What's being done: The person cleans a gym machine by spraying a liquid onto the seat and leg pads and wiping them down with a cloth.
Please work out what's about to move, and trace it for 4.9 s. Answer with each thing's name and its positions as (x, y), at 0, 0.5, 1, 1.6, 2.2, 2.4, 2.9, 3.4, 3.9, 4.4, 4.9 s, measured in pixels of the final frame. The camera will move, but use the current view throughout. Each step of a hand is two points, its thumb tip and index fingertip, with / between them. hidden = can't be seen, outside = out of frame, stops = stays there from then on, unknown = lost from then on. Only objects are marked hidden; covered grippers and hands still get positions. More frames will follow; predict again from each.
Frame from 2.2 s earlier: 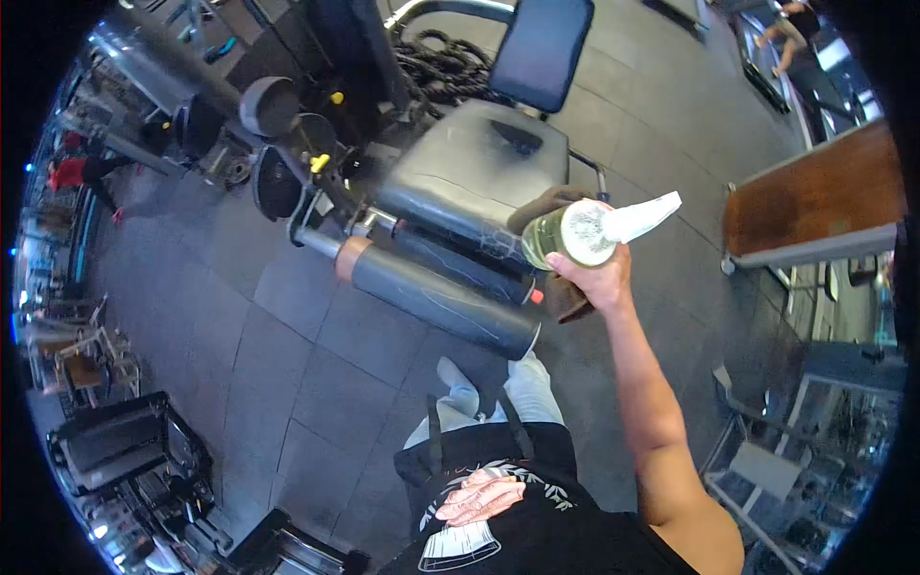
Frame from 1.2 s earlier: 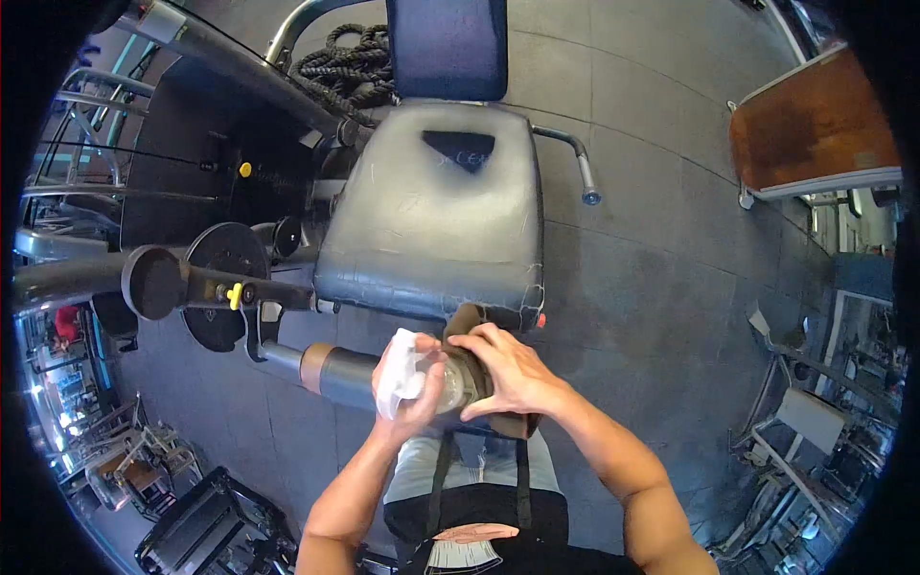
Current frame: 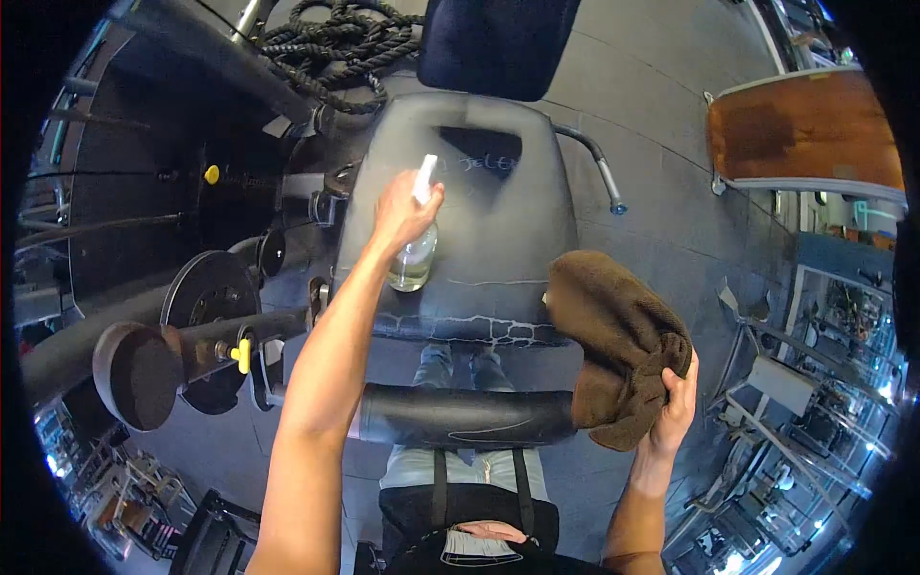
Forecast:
clear spray bottle with white trigger: (415, 244) (511, 262) (358, 304) (365, 300) (368, 299) (368, 305) (369, 305) stops
brown cloth: (621, 342) (656, 310) (475, 227) (466, 121) (406, 118) (430, 122) (525, 132) (444, 125) (516, 144) (502, 152) (416, 150)
left hand: (442, 186)/(429, 185) (542, 227)/(526, 225) (361, 297)/(349, 290) (376, 325)/(353, 312) (371, 317)/(352, 311) (360, 316)/(343, 314) (369, 324)/(350, 317) (371, 315)/(349, 311) (375, 316)/(355, 311) (369, 304)/(352, 298) (374, 309)/(355, 302)
right hand: (668, 373)/(677, 333) (691, 335)/(702, 303) (448, 293)/(444, 243) (448, 108)/(453, 93) (381, 115)/(384, 106) (411, 112)/(414, 105) (500, 110)/(506, 112) (430, 125)/(429, 111) (483, 141)/(487, 136) (481, 153)/(483, 138) (384, 165)/(389, 156)

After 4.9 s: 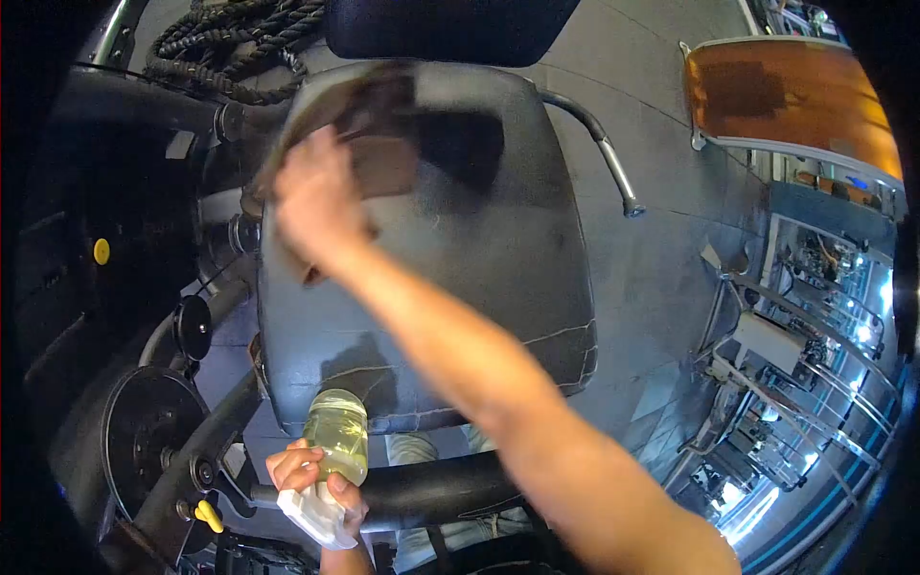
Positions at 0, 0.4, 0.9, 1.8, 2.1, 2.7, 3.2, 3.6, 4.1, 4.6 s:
clear spray bottle with white trigger: (332, 456) (331, 457) (322, 468) (374, 446) (542, 414) (322, 502) (331, 481) (349, 488) (347, 497) (346, 503)
brown cloth: (342, 161) (444, 134) (631, 289) (685, 278) (735, 323) (534, 275) (314, 175) (498, 131) (343, 101) (537, 170)
left hand: (340, 472)/(311, 469) (337, 469)/(307, 464) (343, 465)/(319, 458) (398, 396)/(370, 393) (581, 372)/(551, 373) (321, 481)/(309, 475) (335, 478)/(327, 471) (361, 494)/(344, 485) (362, 515)/(345, 506) (368, 522)/(350, 509)
right hand: (298, 196)/(304, 177) (417, 152)/(416, 130) (693, 277)/(666, 240) (709, 302)/(694, 281) (759, 349)/(747, 324) (488, 298)/(514, 241) (269, 206)/(279, 153) (444, 133)/(465, 96) (299, 119)/(304, 92) (504, 187)/(518, 149)

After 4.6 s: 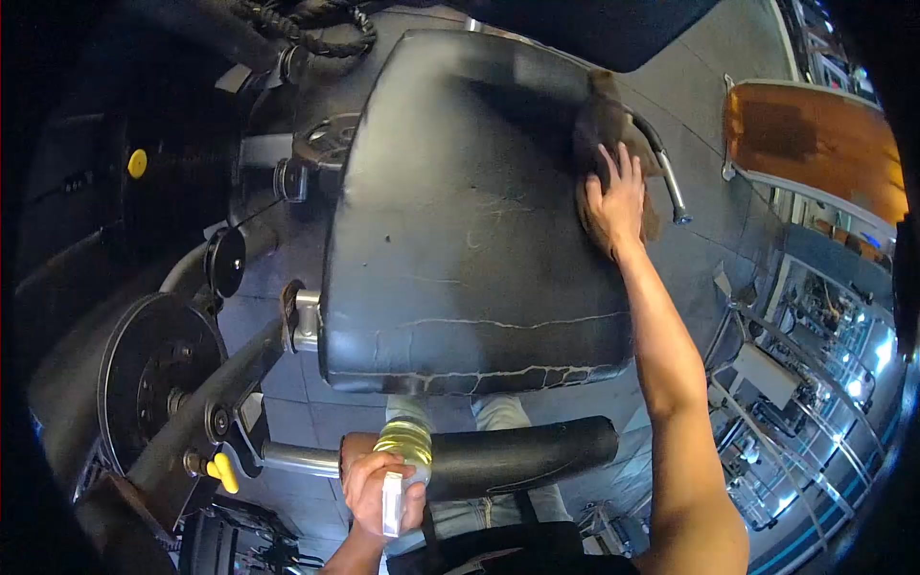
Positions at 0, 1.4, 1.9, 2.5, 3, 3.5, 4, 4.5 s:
clear spray bottle with white trigger: (401, 463) (427, 493) (456, 477) (514, 464) (434, 489) (450, 558) (569, 524) (437, 571)
brown cloth: (612, 165) (428, 194) (619, 279) (618, 212) (631, 275) (725, 430) (734, 445) (606, 315)
left hand: (427, 485)/(401, 470) (446, 509)/(413, 496) (475, 491)/(439, 479) (525, 466)/(507, 460) (426, 454)/(413, 453) (477, 536)/(460, 538) (596, 508)/(585, 503) (456, 560)/(446, 556)
right hand: (582, 174)/(597, 143) (396, 238)/(415, 179) (595, 274)/(638, 249) (612, 206)/(633, 178) (639, 273)/(646, 254) (737, 461)/(732, 433) (741, 463)/(734, 437) (562, 305)/(593, 265)

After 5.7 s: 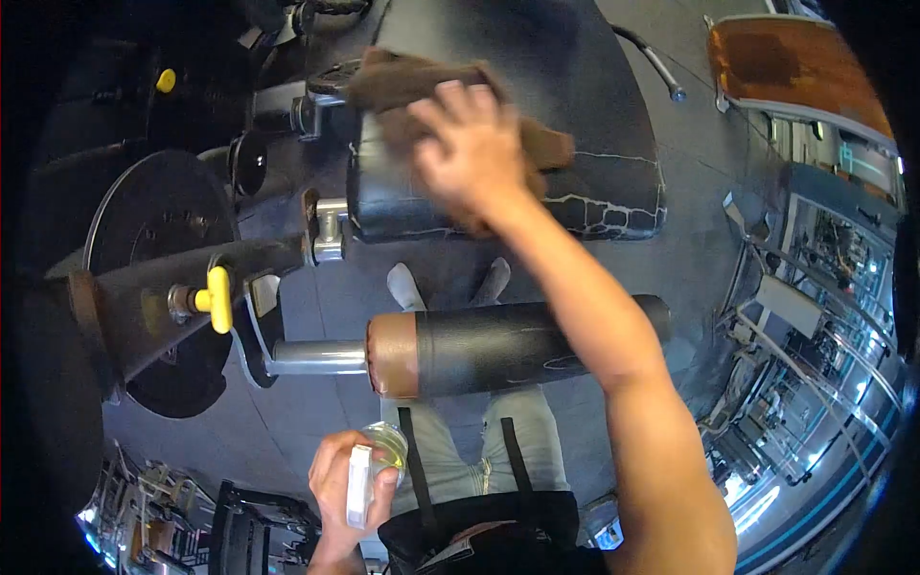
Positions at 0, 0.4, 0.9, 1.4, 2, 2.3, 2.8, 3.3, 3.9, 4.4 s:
clear spray bottle with white trigger: (374, 461) (411, 459) (522, 436) (438, 443) (412, 438) (407, 432) (430, 431) (415, 432) (420, 421) (444, 454)
brown cloth: (453, 132) (605, 125) (589, 168) (555, 67) (512, 101) (440, 26) (533, 116) (538, 15) (432, 21) (619, 67)
left hand: (399, 468)/(375, 456) (428, 469)/(400, 459) (546, 439)/(495, 433) (454, 458)/(419, 433) (432, 461)/(393, 429) (421, 454)/(388, 424) (444, 449)/(411, 419) (429, 451)/(396, 427) (429, 440)/(396, 412) (441, 472)/(421, 446)
right hand: (431, 154)/(429, 111) (554, 111)/(574, 91) (551, 239)/(576, 181) (510, 76)/(531, 36) (481, 153)/(478, 95) (389, 39)/(399, 5) (504, 179)/(495, 123) (492, 11)/outside (375, 29)/outside (595, 54)/(607, 39)

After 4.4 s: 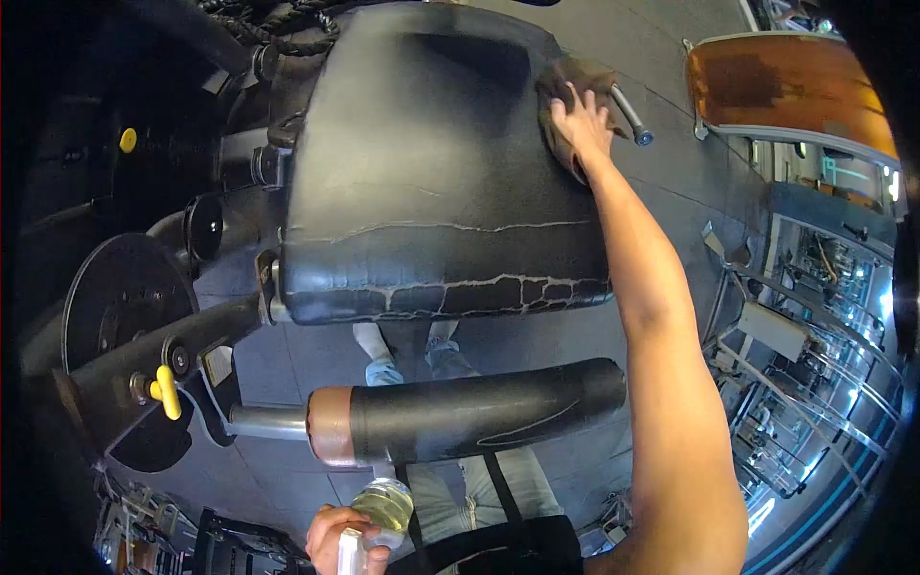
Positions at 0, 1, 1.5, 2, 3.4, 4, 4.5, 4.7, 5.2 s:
clear spray bottle with white trigger: (375, 522) (301, 551) (325, 546) (324, 567) (329, 285) (329, 316) (314, 301) (318, 314) (268, 315)
brown cloth: (576, 112) (493, 244) (345, 272) (593, 251) (574, 167) (390, 38) (531, 49) (346, 72) (558, 97)
left hand: (371, 537)/(355, 512) (316, 567)/(302, 549) (329, 567)/(309, 545) outside/(309, 560) (350, 262)/(332, 262) (328, 347)/(303, 349) (294, 334)/(277, 336) (300, 350)/(283, 347) (253, 352)/(241, 348)
right hand: (549, 101)/(566, 81) (489, 308)/(438, 288) (342, 318)/(296, 307) (547, 258)/(587, 231) (529, 188)/(557, 144) (361, 42)/(364, 16) (480, 46)/(506, 26) (305, 82)/(331, 47) (526, 105)/(553, 78)

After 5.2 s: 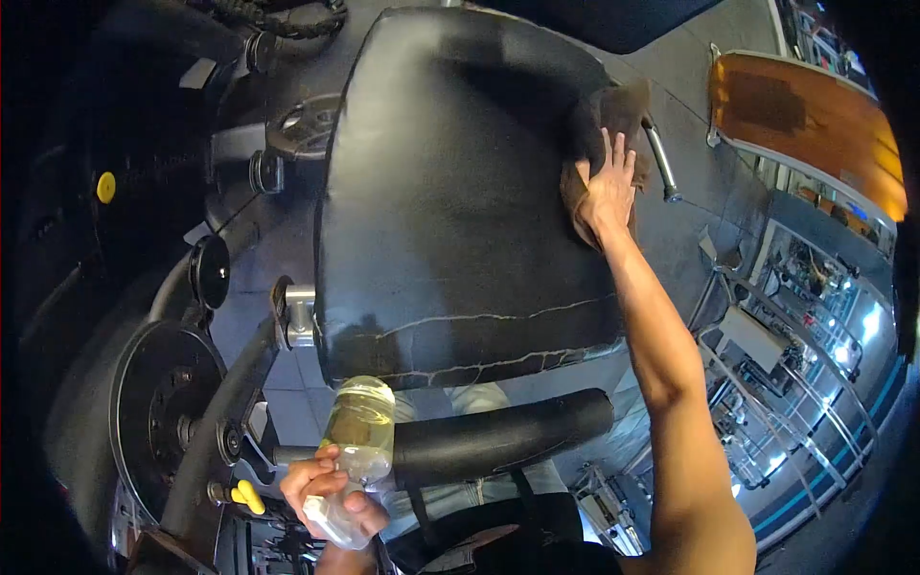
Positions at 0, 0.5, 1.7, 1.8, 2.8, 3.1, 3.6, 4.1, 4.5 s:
clear spray bottle with white trigger: (352, 448) (395, 483) (396, 553) (383, 558) (410, 511) (465, 501) (465, 504) (377, 534) (386, 508)
brown cloth: (604, 155) (464, 171) (600, 312) (590, 322) (580, 505) (561, 528) (576, 469) (477, 434) (397, 460)
left hand: (357, 492)/(333, 476) (399, 523)/(365, 506) outside/(369, 559) outside/(362, 560) (425, 505)/(416, 506) (488, 497)/(477, 494) (480, 496)/(477, 495) (386, 527)/(380, 524) (393, 505)/(388, 500)
right hand: (569, 160)/(601, 129) (427, 217)/(438, 148) (638, 303)/(617, 292) (612, 320)/(602, 300) (602, 532)/(601, 511) (582, 549)/(585, 531) (574, 477)/(591, 460) (442, 441)/(464, 415) (360, 476)/(376, 455)

